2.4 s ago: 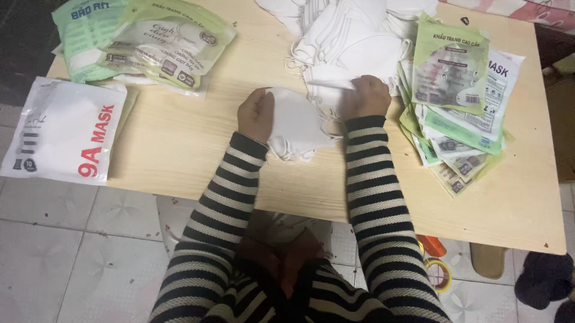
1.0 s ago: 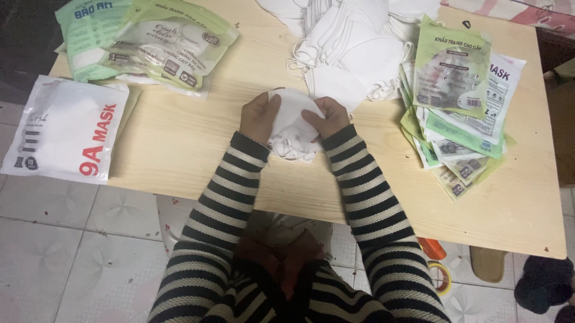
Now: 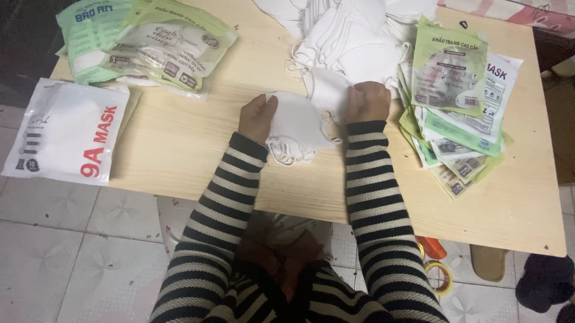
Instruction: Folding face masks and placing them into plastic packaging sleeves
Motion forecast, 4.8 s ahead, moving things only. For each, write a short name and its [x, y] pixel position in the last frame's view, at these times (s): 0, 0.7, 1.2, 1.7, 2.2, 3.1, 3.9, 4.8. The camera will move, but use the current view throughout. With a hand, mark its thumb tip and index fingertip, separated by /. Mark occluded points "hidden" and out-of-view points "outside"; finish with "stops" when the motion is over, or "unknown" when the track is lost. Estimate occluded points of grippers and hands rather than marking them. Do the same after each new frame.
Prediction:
white folded face mask: [331, 91] [295, 115] hidden hidden hidden hidden hidden hidden
white folded face mask: hidden [329, 84] [326, 88] [326, 89] [331, 85] [294, 115] hidden hidden
white folded face mask: hidden hidden hidden hidden hidden [323, 84] [324, 90] [296, 105]
left hand: [272, 103]/[276, 100] [270, 96]/[274, 97] [272, 99]/[276, 98] [273, 97]/[278, 94] [272, 96]/[276, 93] [273, 97]/[277, 92] [270, 96]/[274, 92] [264, 95]/[269, 91]
right hand: [351, 84]/[356, 86] [318, 103]/[320, 103] [335, 91]/[341, 85] [340, 101]/[352, 85] [356, 85]/[358, 86] [320, 98]/[324, 97] [346, 86]/[351, 88] [325, 92]/[328, 93]

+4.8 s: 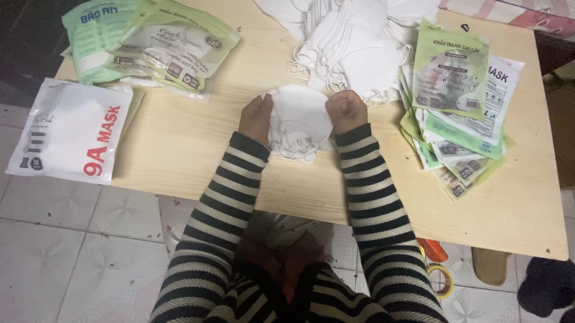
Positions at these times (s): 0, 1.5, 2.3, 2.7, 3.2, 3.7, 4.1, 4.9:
stack of white face masks: [297, 124] [296, 120] [266, 99] [276, 104] [291, 112] [289, 113] [296, 114] [289, 108]
white folded face mask: hidden hidden [300, 135] [327, 118] [326, 125] [347, 93] [312, 106] hidden
left hand: [269, 97]/[273, 93] [280, 96]/[279, 95] [245, 87]/[261, 75] [248, 91]/[256, 83] [264, 92]/[266, 86] [265, 95]/[268, 88] [274, 98]/[277, 90] [264, 93]/[266, 85]
right hand: [330, 95]/[333, 96] [325, 94]/[326, 100] [303, 130]/[309, 113] [345, 109]/[360, 80] [322, 121]/[336, 96] [377, 86]/[378, 88] [338, 90]/[341, 94] [335, 100]/[331, 96]

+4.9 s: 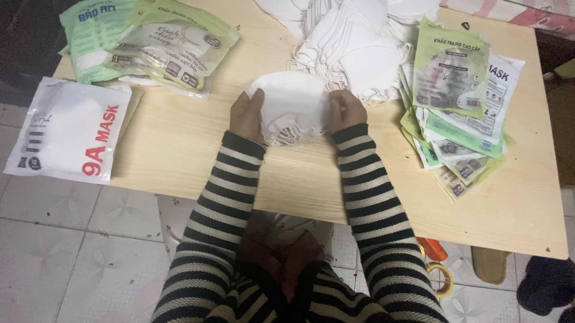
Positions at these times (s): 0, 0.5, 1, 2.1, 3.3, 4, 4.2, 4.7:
stack of white face masks: [289, 106] [288, 104] [286, 104] [296, 119] [290, 119] [278, 107] [279, 106] [292, 120]
left hand: [264, 90]/[267, 83] [261, 90]/[263, 84] [261, 87]/[263, 81] [278, 98]/[282, 93] [269, 100]/[254, 79] [256, 95]/[243, 83] [257, 95]/[248, 83] [276, 103]/[262, 83]
right hand: [335, 97]/[332, 94] [325, 116]/[334, 95] [326, 113]/[336, 107] [319, 106]/[319, 103] [315, 111]/[315, 86] [349, 94]/[356, 92] [356, 90]/[362, 90] [312, 102]/[319, 93]

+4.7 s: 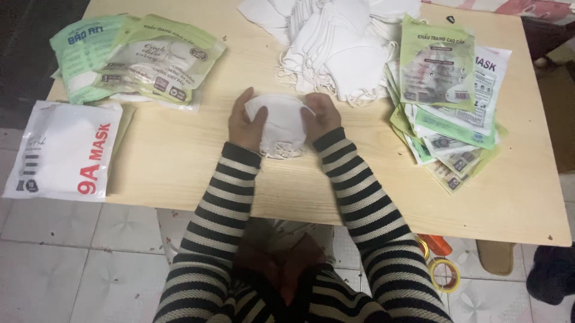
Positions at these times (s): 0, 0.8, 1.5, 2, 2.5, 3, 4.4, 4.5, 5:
stack of white face masks: [281, 123] [282, 117] [287, 119] [287, 126] [294, 124] [290, 144] [284, 121] stops
left hand: [263, 108]/[249, 89] [255, 105]/[263, 101] [253, 102]/[267, 114] [267, 114]/[262, 120] [271, 114]/[274, 108] [260, 105]/[284, 96] [276, 118]/[279, 106] [278, 113]/[281, 101] [279, 112]/[281, 97]
right hand: [299, 104]/[305, 94] [290, 128]/[293, 107] [287, 127]/[297, 107] [285, 131]/[295, 109] [286, 137]/[293, 113] [296, 155]/[300, 126] [307, 119]/[307, 97] [308, 120]/[302, 109] [307, 121]/[306, 103]

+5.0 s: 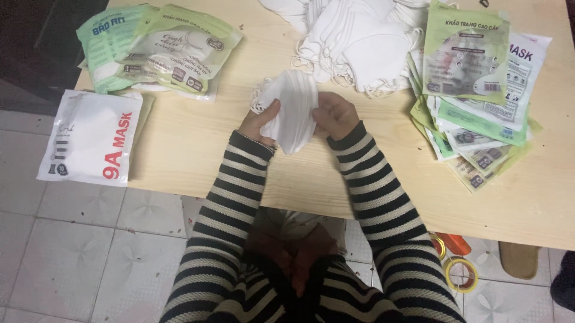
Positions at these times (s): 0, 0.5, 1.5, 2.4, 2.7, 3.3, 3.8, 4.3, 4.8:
right hand: [313, 112]/[313, 94] [315, 109]/[312, 92] [321, 110]/[317, 93] [321, 112]/[316, 96] [317, 110]/[315, 90] [314, 113]/[314, 93] [316, 109]/[321, 79] [317, 109]/[316, 94] [322, 106]/[316, 93]

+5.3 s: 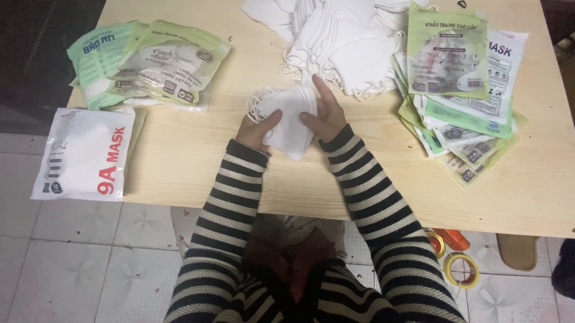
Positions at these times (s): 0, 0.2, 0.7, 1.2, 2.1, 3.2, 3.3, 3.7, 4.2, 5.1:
stack of white face masks: [288, 120] [288, 122] [289, 123] [295, 135] [293, 119] [286, 112] [279, 116] [256, 137] [286, 163] [353, 83]
light green plastic packaging sleeve: [447, 52] [447, 52] [447, 52] [447, 52] [463, 56] [405, 49] [367, 59] [320, 124] [321, 135] [311, 146]
left hand: [284, 112]/[282, 98] [287, 114]/[278, 100] [293, 120]/[258, 93] [302, 137]/[302, 105] [294, 115]/[289, 108] [288, 111]/[283, 101] [279, 117]/[277, 107] [253, 142]/[246, 124] [289, 163]/[282, 143] [314, 198]/[311, 177]
right hand: [301, 114]/[318, 74] [294, 124]/[299, 99] [296, 123]/[300, 107] [292, 127]/[289, 114] [400, 92]/[415, 74] [376, 83]/[370, 83] [338, 92]/[338, 91] [290, 121]/[271, 109] [306, 182]/[274, 131] [360, 82]/[348, 72]

